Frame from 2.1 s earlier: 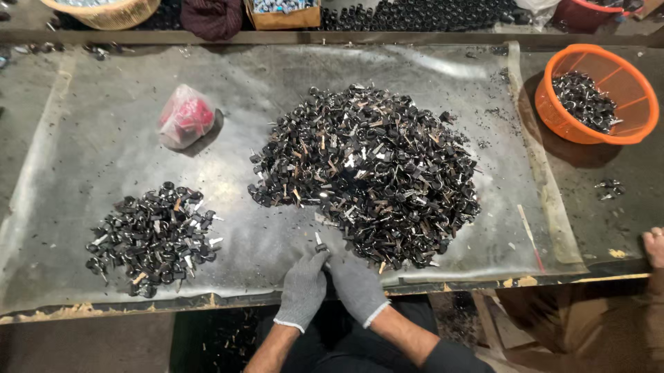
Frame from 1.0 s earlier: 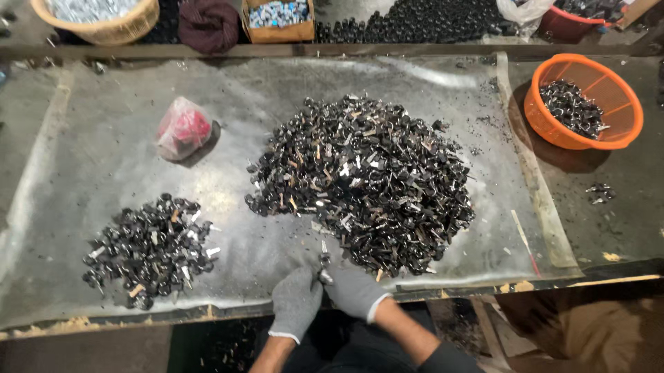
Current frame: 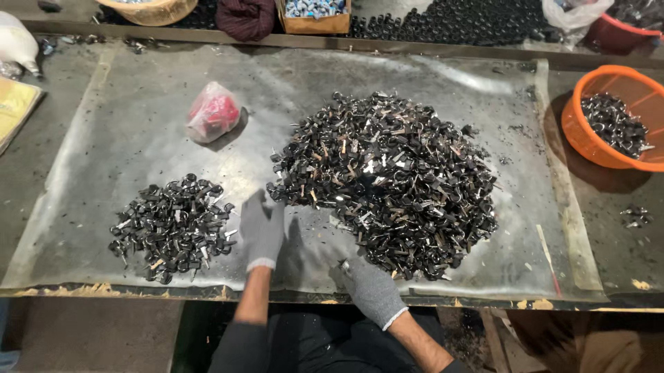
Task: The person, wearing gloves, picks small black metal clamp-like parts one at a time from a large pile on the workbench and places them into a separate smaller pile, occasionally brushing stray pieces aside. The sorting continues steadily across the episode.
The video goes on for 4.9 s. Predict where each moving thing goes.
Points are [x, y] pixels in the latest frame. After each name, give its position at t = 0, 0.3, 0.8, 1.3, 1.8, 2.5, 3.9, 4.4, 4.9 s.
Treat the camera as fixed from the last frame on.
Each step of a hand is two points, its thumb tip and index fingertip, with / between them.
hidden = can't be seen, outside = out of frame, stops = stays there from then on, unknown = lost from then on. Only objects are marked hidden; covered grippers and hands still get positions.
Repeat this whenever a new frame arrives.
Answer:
bunch of black-headed keys: [274, 192] [323, 225] [351, 278] [348, 255] [341, 255] stops
left hand: [278, 205]/[262, 194] [317, 230]/[311, 221] [350, 291]/[356, 280] [334, 265]/[331, 253] [330, 267]/[331, 259] [328, 266]/[329, 259] [324, 270]/[326, 250] [328, 275]/[326, 274] [335, 281]/[328, 276]
right hand: [338, 276]/[353, 268] [352, 282]/[363, 263] [358, 293]/[361, 259] [360, 271]/[369, 260] [341, 271]/[344, 262] [347, 274]/[350, 266] [335, 272]/[341, 266] [355, 274]/[355, 254] [343, 276]/[350, 263]

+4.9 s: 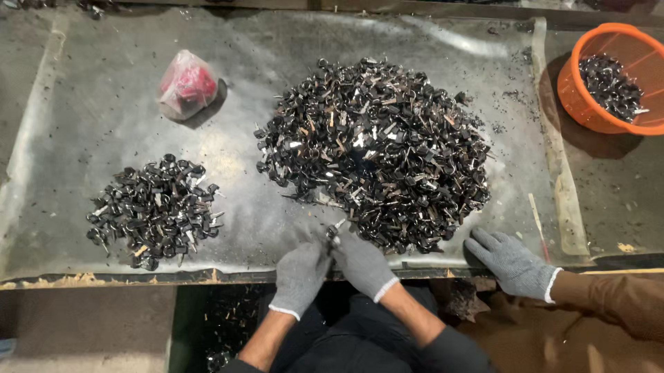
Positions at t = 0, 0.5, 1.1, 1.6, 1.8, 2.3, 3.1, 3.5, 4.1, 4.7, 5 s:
left hand: [328, 260]/[321, 256] [332, 231]/[330, 222] [323, 241]/[322, 231] [323, 239]/[326, 233] [324, 239]/[324, 234] [322, 245]/[323, 229] [322, 245]/[324, 237] [321, 245]/[323, 230] [319, 247]/[316, 237] [325, 251]/[321, 254] [325, 249]/[319, 254]
right hand: [336, 254]/[343, 241] [347, 258]/[349, 251] [335, 246]/[340, 237] [341, 247]/[344, 239] [349, 242]/[350, 235] [337, 247]/[341, 243] [345, 244]/[347, 238] [334, 249]/[340, 245] [337, 253]/[343, 236] [332, 257]/[336, 252] [338, 253]/[347, 239]

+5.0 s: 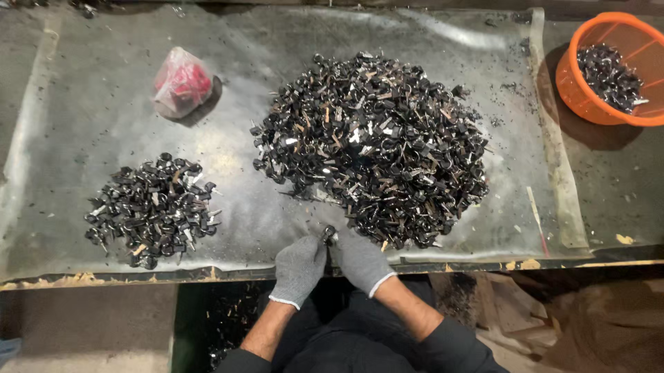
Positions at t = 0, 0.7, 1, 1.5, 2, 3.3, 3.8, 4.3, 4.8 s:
bunch of black-headed keys: [329, 233] [219, 216] stops
bunch of black-headed keys: [297, 194] [340, 235] [328, 227] [333, 228] [331, 233] [331, 235] [326, 228] [331, 241] [329, 233]
left hand: [322, 245]/[316, 250] [339, 239]/[338, 229] [323, 242]/[318, 221] [320, 241]/[325, 231] [320, 242]/[323, 231] [320, 250]/[317, 243] [320, 247]/[325, 231] [322, 236]/[334, 224] [319, 242]/[316, 238]
right hand: [335, 249]/[344, 235] [346, 259]/[348, 247] [337, 254]/[339, 233] [340, 250]/[341, 242] [340, 243]/[342, 240] [338, 253]/[344, 244] [334, 251]/[337, 245] [327, 268]/[334, 257] [332, 248]/[338, 240]

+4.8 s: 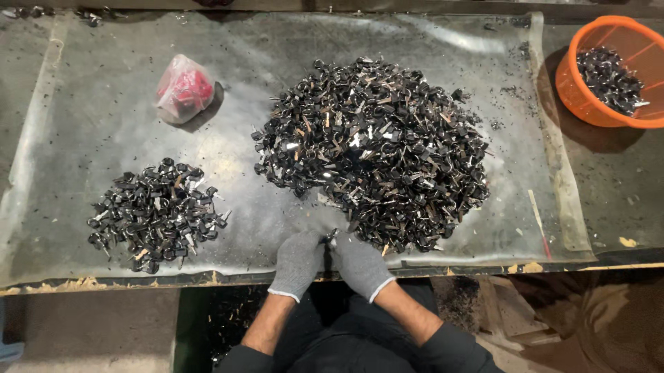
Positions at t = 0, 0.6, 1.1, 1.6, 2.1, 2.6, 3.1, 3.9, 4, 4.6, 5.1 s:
bunch of black-headed keys: [330, 237] [326, 235] [328, 237] [333, 237] [337, 232] [331, 244] [256, 226] [221, 215] stops
bunch of black-headed keys: hidden hidden hidden hidden hidden hidden hidden [329, 258] [329, 260] [345, 235] [339, 241]
left hand: [320, 246]/[317, 242] [325, 247]/[321, 243] [324, 248]/[326, 240] [321, 249]/[322, 235] [324, 252]/[324, 243] [325, 255]/[321, 256] [295, 227]/[292, 219] [331, 264]/[332, 254] [332, 265]/[331, 254] [329, 254]/[333, 243] [329, 251]/[323, 231]
right hand: [333, 252]/[339, 244] [339, 257]/[340, 231] [342, 252]/[344, 243] [344, 252]/[350, 249] [341, 253]/[348, 242] [339, 262]/[345, 253] [337, 254]/[344, 241] [342, 269]/[336, 250] [342, 269]/[332, 250] [344, 252]/[356, 244] [344, 264]/[350, 252]

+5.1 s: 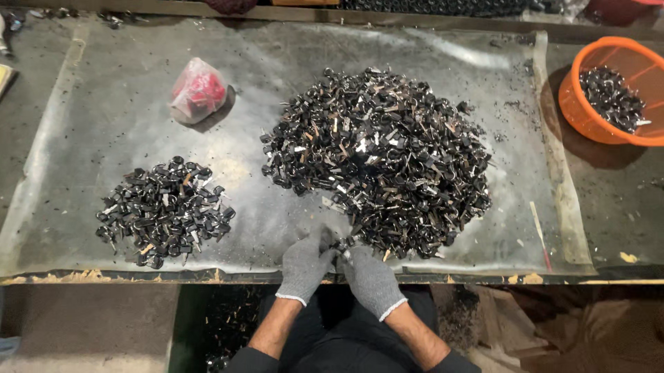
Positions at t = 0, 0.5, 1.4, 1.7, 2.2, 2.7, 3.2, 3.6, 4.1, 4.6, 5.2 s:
bunch of black-headed keys: [342, 243] [344, 239] [342, 236] [343, 236] [340, 237] [341, 236] [341, 238] [337, 231] [336, 244] stops
left hand: [332, 253]/[327, 233] [329, 247]/[332, 243] [329, 249]/[329, 245] [328, 249]/[325, 232] [325, 250]/[330, 243] [328, 249]/[329, 243] [329, 250]/[331, 242] [324, 250]/[334, 237] [328, 255]/[323, 251] [331, 254]/[327, 257] [336, 240]/[334, 232]
right hand: [347, 267]/[353, 255] [351, 254]/[352, 247] [354, 252]/[358, 245] [343, 254]/[351, 246] [347, 259]/[351, 251] [342, 252]/[350, 245] [340, 254]/[349, 248] [339, 253]/[343, 241] [342, 263]/[348, 253] [351, 256]/[353, 245] [344, 262]/[345, 254]

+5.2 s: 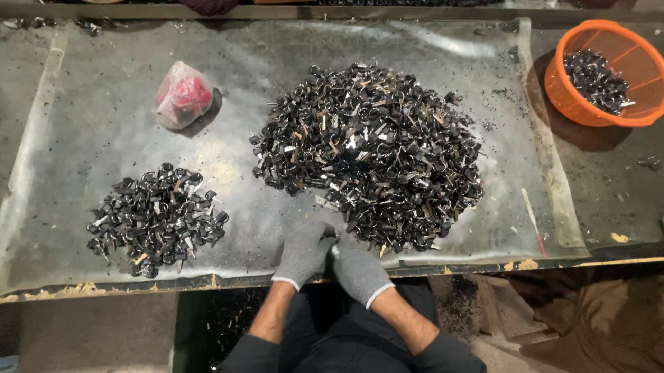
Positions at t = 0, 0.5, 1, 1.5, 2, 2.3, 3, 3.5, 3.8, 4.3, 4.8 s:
bunch of black-headed keys: [333, 242] [331, 234] [330, 236] [331, 237] [328, 236] [337, 227] [333, 232] [335, 231] [334, 241] [332, 240] [327, 236]
left hand: [330, 238]/[328, 231] [324, 248]/[321, 242] [321, 249]/[322, 244] [324, 249]/[322, 233] [324, 248]/[327, 240] [324, 246]/[324, 232] [321, 251]/[318, 229] [320, 251]/[320, 241] [323, 252]/[320, 250] [326, 250]/[323, 252] [318, 244]/[312, 244]
right hand: [341, 259]/[341, 251] [334, 247]/[341, 237] [335, 255]/[337, 238] [338, 255]/[340, 246] [337, 255]/[340, 241] [340, 250]/[349, 240] [344, 248]/[352, 241] [339, 250]/[346, 238] [345, 259]/[344, 248] [345, 250]/[345, 243] [344, 257]/[349, 234]

